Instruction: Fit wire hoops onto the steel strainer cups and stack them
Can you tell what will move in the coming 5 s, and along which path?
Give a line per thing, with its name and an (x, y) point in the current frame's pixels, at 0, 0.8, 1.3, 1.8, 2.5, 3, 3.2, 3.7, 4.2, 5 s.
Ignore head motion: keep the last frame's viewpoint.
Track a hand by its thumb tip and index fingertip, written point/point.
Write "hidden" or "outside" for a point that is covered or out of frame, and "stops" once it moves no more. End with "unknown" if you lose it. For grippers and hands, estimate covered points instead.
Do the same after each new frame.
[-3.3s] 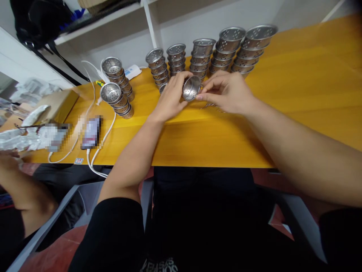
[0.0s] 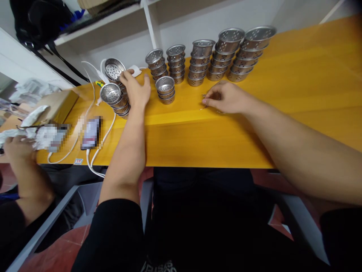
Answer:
perforated steel strainer cup: (115, 70) (149, 48) (198, 83) (195, 85) (194, 88) (194, 90) (194, 91) (191, 87) (160, 72) (162, 78)
left hand: (141, 71)/(142, 78) (159, 70)/(150, 54) (194, 96)/(194, 84) (197, 101)/(193, 69) (189, 96)/(198, 74) (192, 100)/(201, 78) (191, 99)/(200, 80) (191, 97)/(194, 76) (197, 94)/(185, 65) (175, 78)/(159, 68)
right hand: (196, 102)/(205, 102) (197, 96)/(205, 96) (194, 97)/(191, 70) (196, 101)/(197, 99) (197, 85)/(204, 95) (196, 95)/(203, 96) (192, 98)/(201, 97) (199, 89)/(207, 90) (203, 103)/(208, 101) (201, 103)/(205, 103)

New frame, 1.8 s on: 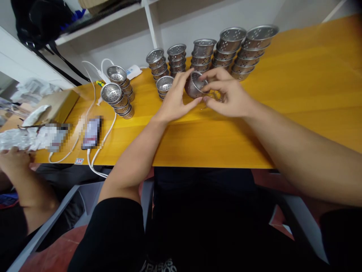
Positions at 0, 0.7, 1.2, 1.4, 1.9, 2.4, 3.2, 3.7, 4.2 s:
perforated steel strainer cup: (196, 85) (195, 88) (195, 90) (195, 90) (191, 87) (162, 71) (163, 78) stops
left hand: (198, 101)/(194, 68) (190, 96)/(199, 74) (193, 100)/(201, 78) (191, 99)/(201, 79) (191, 96)/(195, 75) (199, 94)/(186, 65) (176, 77)/(160, 68) (174, 79)/(159, 68) (142, 71)/(140, 67)
right hand: (197, 101)/(198, 98) (198, 84)/(205, 95) (197, 95)/(204, 96) (193, 97)/(202, 97) (200, 88)/(208, 89) (204, 103)/(209, 101) (201, 103)/(206, 103) (200, 105)/(203, 105) (200, 105)/(204, 105)

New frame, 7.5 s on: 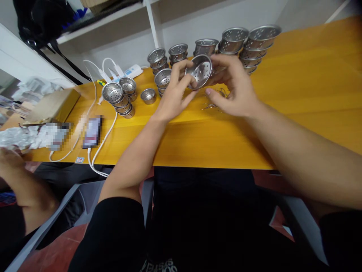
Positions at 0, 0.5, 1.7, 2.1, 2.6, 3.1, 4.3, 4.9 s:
perforated steel strainer cup: (199, 72) (194, 84) (193, 90) (188, 88) (155, 64) (162, 73) stops
perforated steel strainer cup: (149, 96) (149, 96) (149, 96) (149, 96) (149, 96) (149, 96) (149, 96) (146, 78)
left hand: (193, 95)/(192, 86) (195, 95)/(186, 62) (195, 103)/(198, 83) (192, 95)/(192, 89) (162, 75)/(146, 54) (169, 76)/(156, 62) (174, 92)/(166, 95) (156, 98)/(144, 88)
right hand: (197, 96)/(199, 65) (198, 99)/(197, 73) (199, 99)/(200, 96) (217, 83)/(214, 89) (201, 102)/(211, 100) (200, 105)/(208, 103) (199, 106)/(204, 106) (199, 105)/(205, 104)

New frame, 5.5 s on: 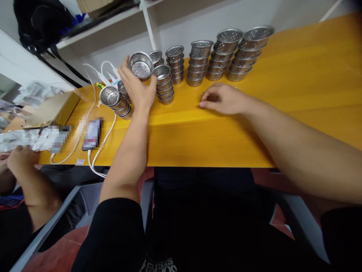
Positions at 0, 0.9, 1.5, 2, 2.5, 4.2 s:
perforated steel strainer cup: (141, 66) (191, 92) (191, 93) (191, 95) (196, 85) (158, 68)
left hand: (157, 66)/(130, 53) (197, 97)/(193, 85) (196, 104)/(194, 85) (193, 108)/(194, 90) (202, 103)/(195, 74) (169, 85)/(166, 62)

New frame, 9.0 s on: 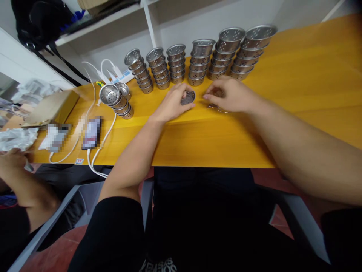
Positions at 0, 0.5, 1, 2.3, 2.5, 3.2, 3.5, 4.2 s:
nested bunch of steel strainer cups: (110, 95) (110, 95) (110, 95) (110, 95) (110, 95) (107, 83) (107, 78) (195, 93)
left hand: (190, 106)/(193, 95) (198, 108)/(199, 92) (201, 95)/(194, 86) (199, 106)/(188, 88) (193, 109)/(187, 90) unknown
right hand: (199, 99)/(206, 98) (194, 107)/(196, 103) (199, 95)/(199, 97) (200, 98)/(208, 95) (202, 102)/(212, 99) (199, 103)/(206, 103) (199, 104)/(206, 103) (195, 105)/(189, 87)

